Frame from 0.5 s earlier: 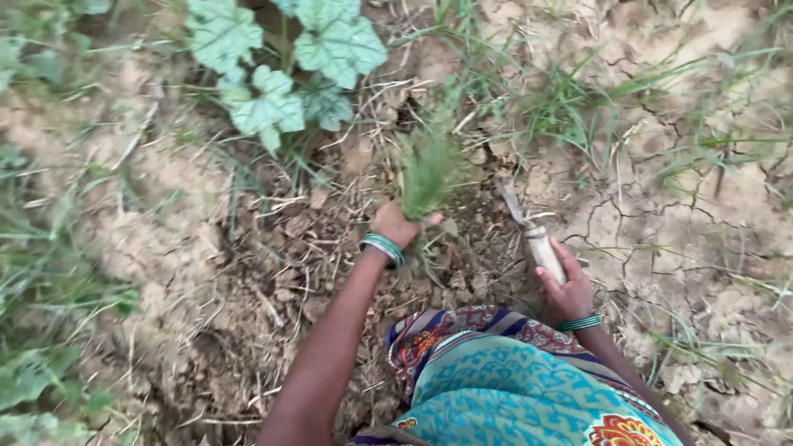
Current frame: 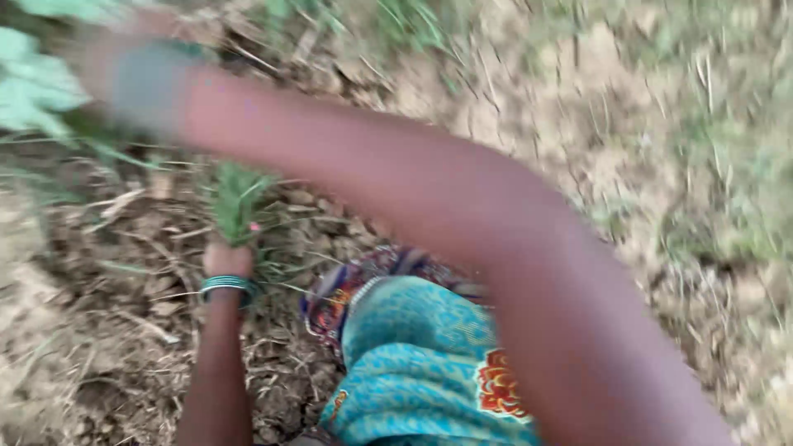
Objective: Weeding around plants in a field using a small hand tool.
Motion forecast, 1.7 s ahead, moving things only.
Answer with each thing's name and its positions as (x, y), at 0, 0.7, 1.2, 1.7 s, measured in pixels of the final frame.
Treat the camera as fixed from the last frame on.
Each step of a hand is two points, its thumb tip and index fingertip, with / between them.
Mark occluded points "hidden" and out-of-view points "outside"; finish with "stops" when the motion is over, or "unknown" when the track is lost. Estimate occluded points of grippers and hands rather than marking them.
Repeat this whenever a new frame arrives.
small wooden-handled weeding tool: (423, 119) (404, 115) (518, 89) (405, 54)
bunch of green grass weeds: (237, 203) (205, 179) (230, 173) (225, 176)
left hand: (262, 231)/(242, 227) (239, 209)/(235, 205) (255, 199)/(248, 202) (256, 202)/(251, 207)
right hand: (218, 113)/(210, 101) (404, 144)/(402, 86) (532, 143)/(545, 94) (422, 93)/(427, 56)

